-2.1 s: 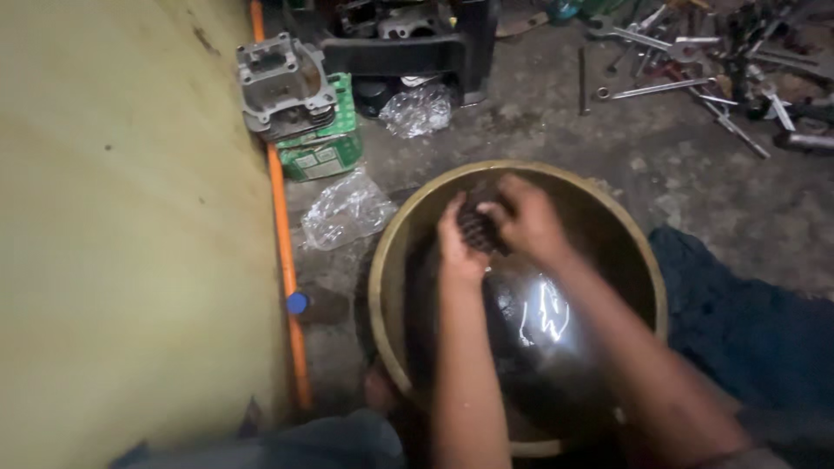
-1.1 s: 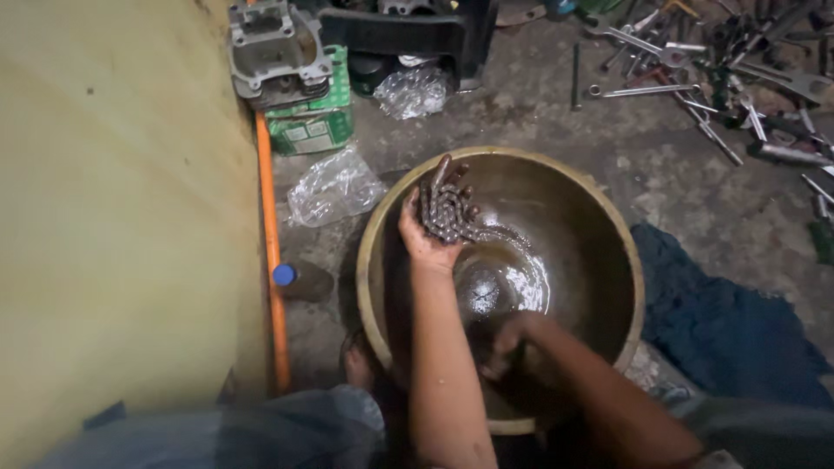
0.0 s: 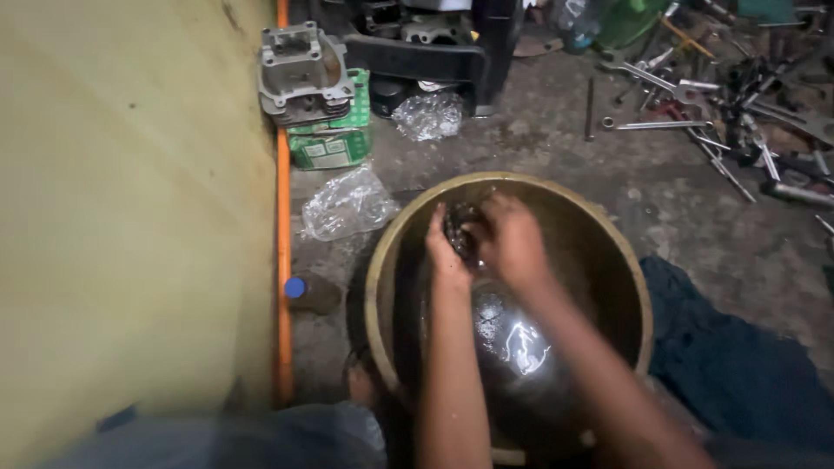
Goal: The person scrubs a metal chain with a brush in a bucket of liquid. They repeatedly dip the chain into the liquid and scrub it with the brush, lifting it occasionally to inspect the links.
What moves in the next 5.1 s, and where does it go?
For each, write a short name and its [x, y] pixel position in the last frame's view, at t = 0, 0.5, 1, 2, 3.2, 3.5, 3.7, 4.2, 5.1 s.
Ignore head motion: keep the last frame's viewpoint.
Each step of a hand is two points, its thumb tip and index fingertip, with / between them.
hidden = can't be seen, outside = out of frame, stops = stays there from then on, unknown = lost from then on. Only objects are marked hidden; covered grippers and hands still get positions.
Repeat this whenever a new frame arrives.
metal roller chain: [460, 231] [459, 236] [455, 240] [488, 243] [470, 244] [454, 231] [443, 221] [449, 221] [457, 261]
small dark scrubbing brush: [480, 221] [484, 233] [474, 235] [501, 216] [491, 227] [481, 230] [486, 237] [470, 228] [524, 269]
left hand: [436, 204]/[456, 205] [435, 203]/[461, 206] [434, 213]/[465, 210] [465, 210]/[490, 209] [442, 220]/[465, 204] [419, 214]/[446, 198] [418, 202]/[445, 186] [426, 198]/[455, 190] [420, 234]/[445, 227]
right hand: [476, 228]/[480, 206] [469, 233]/[484, 215] [460, 242]/[468, 218] [491, 230]/[500, 217] [481, 242]/[484, 226] [474, 243]/[482, 227] [476, 248]/[479, 229] [472, 232]/[470, 209] [525, 277]/[530, 269]

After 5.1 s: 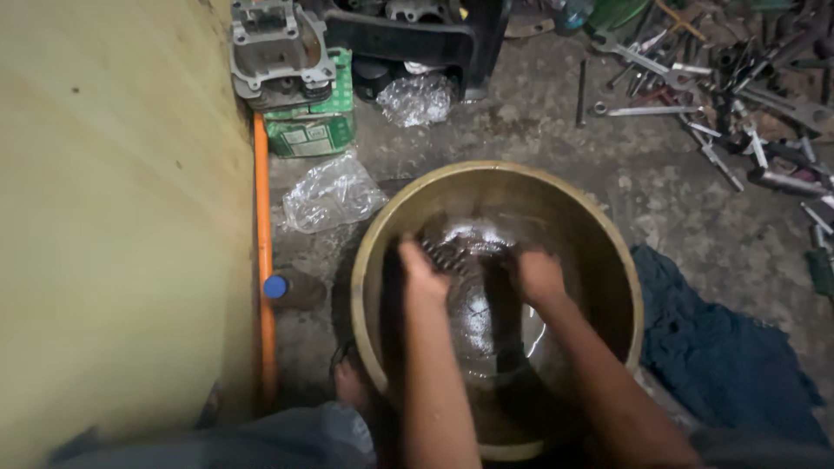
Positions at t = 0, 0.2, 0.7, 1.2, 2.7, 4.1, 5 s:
metal roller chain: [443, 257] [462, 251] [454, 234] [462, 244] [467, 225] [463, 224] [475, 229]
small dark scrubbing brush: [512, 263] [501, 264] [487, 352] [475, 210] [471, 186] [484, 214] [485, 201]
left hand: [404, 229]/[431, 221] [437, 229]/[462, 226] [429, 217]/[453, 207] [441, 214]/[459, 215] [436, 199]/[459, 194] [437, 193]/[461, 194] [446, 197]/[472, 196]
right hand: [512, 271]/[518, 263] [509, 271]/[501, 258] [477, 372]/[466, 353] [485, 225]/[483, 199] [477, 212]/[469, 189] [486, 230]/[476, 203] [486, 217]/[480, 199]

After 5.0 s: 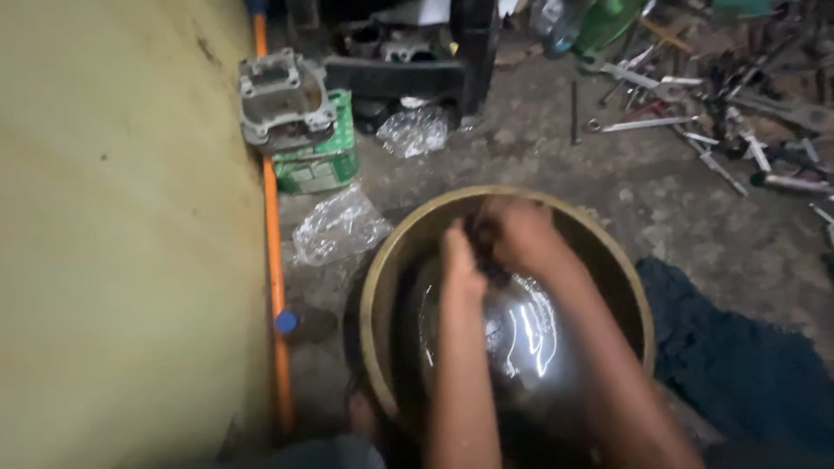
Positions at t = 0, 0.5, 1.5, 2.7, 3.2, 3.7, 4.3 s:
metal roller chain: [483, 250] [455, 230] [451, 238] [439, 252] stops
small dark scrubbing brush: [490, 224] [540, 245] [486, 369] [479, 321] [466, 306] [500, 310] [481, 359]
left hand: [453, 220]/[479, 218] [423, 213]/[447, 198] [426, 223]/[445, 214] [411, 236]/[433, 226] [412, 241]/[432, 229] [403, 242]/[422, 227] [404, 242]/[426, 225]
right hand: [492, 240]/[485, 222] [529, 259]/[532, 240] [506, 403]/[492, 398] [493, 344]/[475, 334] [477, 294]/[477, 288] [522, 327]/[522, 319] [487, 378]/[474, 369]

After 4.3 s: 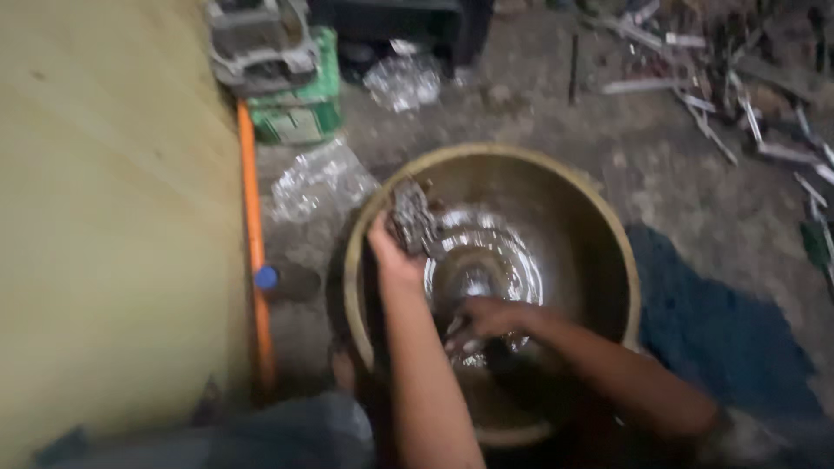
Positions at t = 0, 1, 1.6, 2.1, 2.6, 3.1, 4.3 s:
metal roller chain: [413, 219] [447, 215] [466, 217] [463, 187] [469, 194] [479, 191] [468, 196]
small dark scrubbing brush: [459, 326] [456, 238] [481, 226] [473, 224] [482, 195] [497, 198] [513, 214]
left hand: [382, 205]/[406, 188] [431, 188]/[456, 202] [432, 185]/[458, 192] [434, 165]/[457, 166] [441, 173]/[457, 177] [457, 164]/[471, 177] [431, 167]/[462, 156]
right hand: [464, 344]/[451, 336] [471, 232]/[469, 212] [484, 223]/[477, 209] [471, 228]/[478, 208] [474, 177]/[491, 167] [485, 196]/[501, 186] [506, 209]/[507, 207]

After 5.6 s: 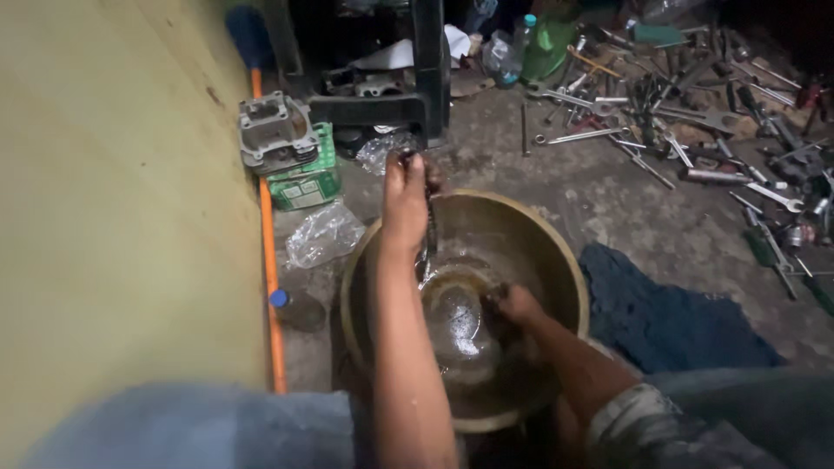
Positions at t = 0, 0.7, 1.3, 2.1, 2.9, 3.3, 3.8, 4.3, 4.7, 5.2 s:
metal roller chain: [429, 228] [473, 179] [428, 220] [444, 251] [457, 260] [448, 255] [445, 262] [448, 266] stops
small dark scrubbing brush: [493, 301] [501, 303] [504, 291] [501, 285] [470, 332] [480, 258] [471, 255] [480, 247] [470, 251] [491, 248]
left hand: [420, 162]/[410, 147] [490, 42]/[491, 52] [412, 160]/[420, 161] [445, 255]/[429, 257] [457, 283]/[435, 288] [456, 277]/[418, 263] [443, 283]/[416, 265] [440, 278]/[427, 272] [443, 283]/[436, 279] [443, 282]/[435, 276]
right hand: [498, 302]/[504, 300] [493, 300]/[504, 298] [502, 293]/[508, 294] [496, 289]/[507, 289] [477, 339]/[479, 339] [476, 266]/[475, 254] [468, 256]/[476, 241] [475, 248]/[484, 240] [469, 254]/[472, 243] [493, 254]/[493, 233]

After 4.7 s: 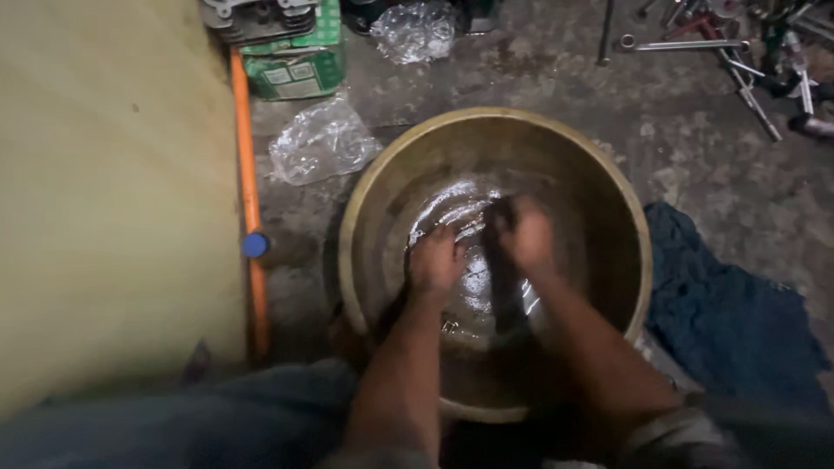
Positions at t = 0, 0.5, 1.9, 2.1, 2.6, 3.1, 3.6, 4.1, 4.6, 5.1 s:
small dark scrubbing brush: [502, 214] [528, 212] [465, 246] [501, 224] [522, 204] [470, 219] [509, 225] [504, 248] [497, 210] [483, 221]
right hand: [500, 218]/[507, 203] [530, 220]/[535, 193] [468, 242]/[476, 219] [500, 237]/[510, 206] [520, 217]/[530, 195] [490, 226]/[492, 215] [517, 231]/[515, 208] [512, 255]/[517, 248] [500, 227]/[513, 200] [488, 234]/[498, 215]

